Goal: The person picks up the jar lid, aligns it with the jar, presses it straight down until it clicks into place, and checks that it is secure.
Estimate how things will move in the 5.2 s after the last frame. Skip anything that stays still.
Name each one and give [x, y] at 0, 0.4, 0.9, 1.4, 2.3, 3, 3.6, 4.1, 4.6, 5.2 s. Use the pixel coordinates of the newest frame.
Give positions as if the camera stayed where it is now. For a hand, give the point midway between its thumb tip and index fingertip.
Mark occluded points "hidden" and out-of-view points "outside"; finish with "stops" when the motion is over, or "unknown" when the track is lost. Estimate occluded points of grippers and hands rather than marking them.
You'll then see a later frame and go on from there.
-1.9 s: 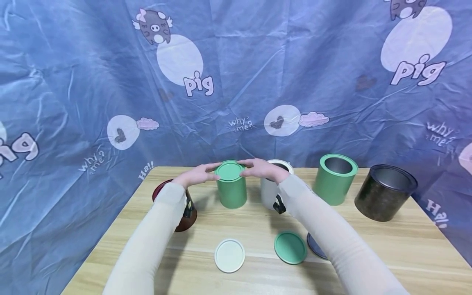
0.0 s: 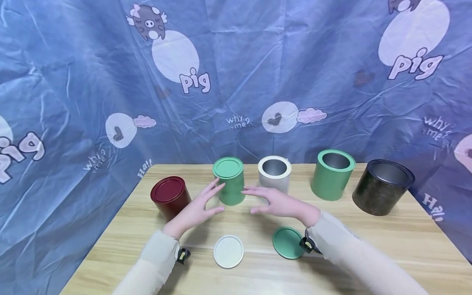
left hand: [228, 198] [225, 216] [226, 224] [225, 234] [224, 247] [223, 250] [224, 253] unknown
right hand: [251, 204] [250, 223] [248, 233] [247, 241] [247, 246] [246, 250] stops

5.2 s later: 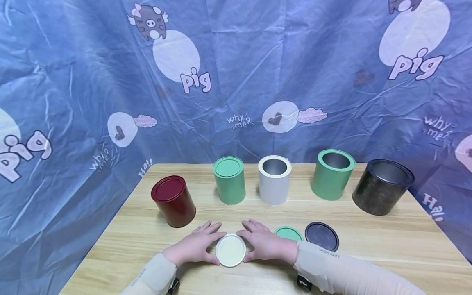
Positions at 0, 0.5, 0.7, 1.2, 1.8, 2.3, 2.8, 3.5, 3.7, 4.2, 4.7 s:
white jar lid: [231, 250] [231, 250] [232, 250] [231, 251] [232, 247] [235, 242] [241, 230] [249, 214] [252, 210] [259, 202] [264, 194]
left hand: [228, 252] [228, 252] [228, 252] [227, 253] [228, 250] [233, 244] [239, 234] [246, 217] [249, 213] [255, 205] [261, 197]
right hand: [244, 251] [244, 251] [244, 251] [244, 251] [245, 249] [247, 242] [254, 230] [264, 212] [266, 208] [275, 200] [280, 192]

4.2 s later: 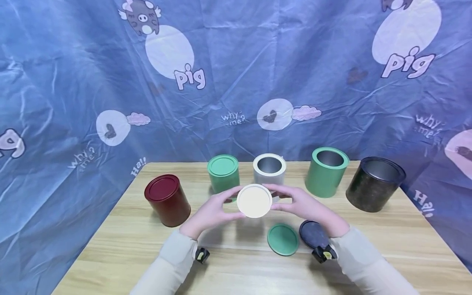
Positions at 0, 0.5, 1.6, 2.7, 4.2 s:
white jar lid: [254, 201] [260, 193] [273, 168] [271, 157] [269, 164]
left hand: [250, 204] [257, 196] [269, 169] [268, 157] unknown
right hand: [271, 199] [276, 191] [290, 167] [286, 156] [284, 163]

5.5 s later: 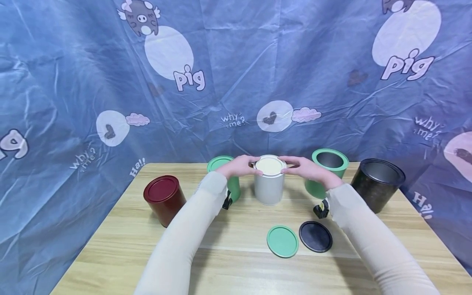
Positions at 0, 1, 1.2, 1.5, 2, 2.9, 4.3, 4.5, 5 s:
left hand: [267, 166] [267, 165] [266, 165] [267, 165] [267, 165] [267, 165] [269, 174] [268, 180] [266, 199]
right hand: [285, 165] [284, 165] [284, 165] [284, 165] [284, 165] [284, 164] [294, 181] [295, 188] [298, 207]

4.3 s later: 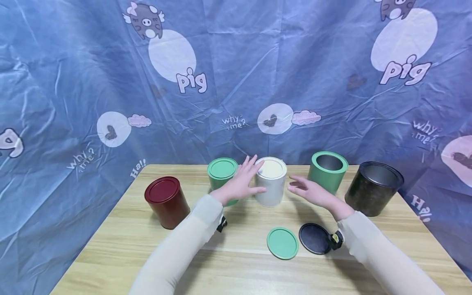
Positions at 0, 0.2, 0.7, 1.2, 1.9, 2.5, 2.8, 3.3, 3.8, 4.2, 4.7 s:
left hand: [270, 176] [269, 182] [268, 201] [273, 222] [277, 236] [277, 241] stops
right hand: [295, 183] [296, 190] [299, 209] [298, 226] [298, 241] [298, 243] stops

